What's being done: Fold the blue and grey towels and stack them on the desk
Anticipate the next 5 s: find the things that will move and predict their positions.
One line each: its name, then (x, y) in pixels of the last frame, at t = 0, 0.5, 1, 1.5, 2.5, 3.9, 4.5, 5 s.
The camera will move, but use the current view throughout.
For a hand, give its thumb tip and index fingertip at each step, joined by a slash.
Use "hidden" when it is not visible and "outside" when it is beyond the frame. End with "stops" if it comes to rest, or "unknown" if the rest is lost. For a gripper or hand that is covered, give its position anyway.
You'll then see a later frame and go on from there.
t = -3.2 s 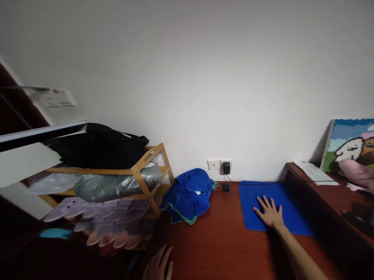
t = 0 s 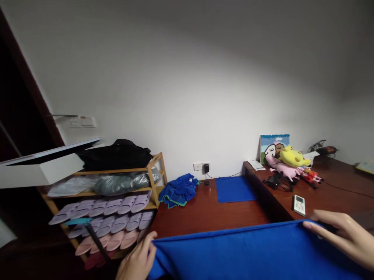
blue towel: (237, 253) (215, 239) (214, 232) (214, 230) (212, 235) (213, 231) stops
left hand: (150, 245)/(156, 236) (156, 217)/(164, 210) (176, 211)/(179, 214) (176, 212)/(179, 210) (175, 217)/(174, 213) (177, 221)/(175, 211) stops
right hand: (309, 229)/(307, 226) (259, 199)/(261, 204) (245, 202)/(246, 203) (243, 203)/(244, 201) (226, 207)/(227, 201) (246, 210)/(248, 203) (218, 210)/(219, 204) (216, 213)/(217, 206)

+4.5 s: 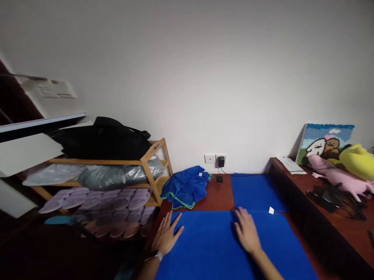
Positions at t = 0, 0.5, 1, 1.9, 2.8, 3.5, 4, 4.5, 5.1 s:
left hand: (182, 227)/(180, 213) (182, 226)/(180, 212) (182, 225)/(180, 212) (181, 226)/(180, 213) (180, 222)/(179, 211) (180, 248)/(181, 231) (179, 248)/(181, 231) (177, 251)/(179, 236) (176, 264)/(179, 243)
right hand: (237, 223)/(237, 212) (234, 226)/(234, 214) (276, 223)/(277, 212) (210, 226)/(213, 212) (265, 220)/(265, 208) (212, 247)/(215, 230) (288, 243)/(288, 229) (254, 247)/(254, 229) (245, 272)/(245, 248)

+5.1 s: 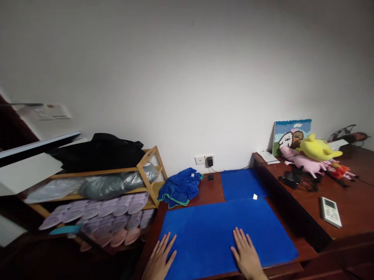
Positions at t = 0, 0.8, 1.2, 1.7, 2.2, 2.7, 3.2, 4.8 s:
left hand: (174, 251)/(176, 235) (171, 257)/(173, 238) (170, 257)/(173, 240) (180, 223)/(177, 212) stops
right hand: (231, 247)/(232, 230) (238, 230)/(239, 216) (190, 228)/(192, 216) (197, 221)/(201, 210) (255, 207)/(257, 198) (246, 205)/(247, 196) (216, 215)/(216, 205) (266, 196)/(265, 198)

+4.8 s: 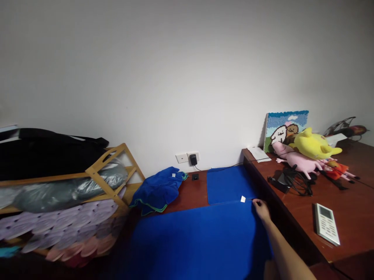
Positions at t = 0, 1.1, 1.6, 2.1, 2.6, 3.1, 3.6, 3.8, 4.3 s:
blue towel: (202, 243) (155, 273) (162, 261) (142, 277) outside outside outside (188, 271) (198, 259)
right hand: (254, 200)/(253, 202) (132, 230)/(135, 227) (136, 233)/(135, 233) (132, 228)/(134, 228) (177, 217)/(180, 209) outside/(238, 267) (245, 271)/(242, 253) (221, 210)/(220, 208) (196, 234)/(197, 221)

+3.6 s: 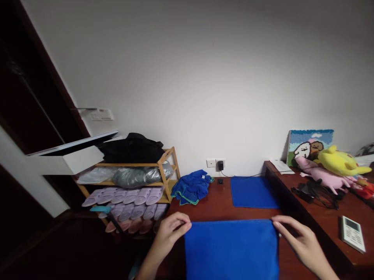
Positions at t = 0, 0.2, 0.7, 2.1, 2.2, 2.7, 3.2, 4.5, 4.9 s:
blue towel: (231, 251) (227, 239) (227, 244) (225, 243) (224, 242) (222, 240) (225, 238) (222, 233) (227, 235)
left hand: (190, 224)/(188, 225) (200, 203)/(200, 204) (223, 225)/(225, 214) (221, 230)/(222, 218) (218, 228)/(217, 216) (209, 224)/(210, 215) (212, 232)/(208, 220) (240, 219)/(241, 209) (221, 218)/(219, 208)
right hand: (275, 227)/(272, 222) (250, 202)/(248, 202) (225, 223)/(225, 215) (233, 248)/(237, 235) (234, 242)/(235, 229) (253, 246)/(254, 248) (251, 216)/(249, 214) (241, 219)/(242, 210) (241, 217)/(243, 209)

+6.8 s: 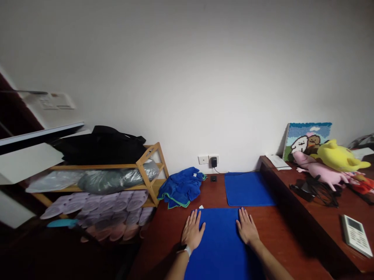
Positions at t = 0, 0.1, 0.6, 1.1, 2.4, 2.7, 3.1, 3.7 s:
left hand: (204, 223)/(201, 211) (204, 222)/(201, 210) (230, 231)/(230, 217) (220, 230)/(218, 216) (225, 241)/(222, 226) (245, 246)/(241, 230) (195, 250)/(190, 234) (195, 251)/(190, 234)
right hand: (237, 220)/(240, 210) (238, 224)/(241, 213) (238, 229)/(241, 217) (237, 227)/(241, 215) (241, 238)/(243, 225) (242, 241)/(241, 226) (241, 237)/(243, 224) (242, 254)/(245, 237)

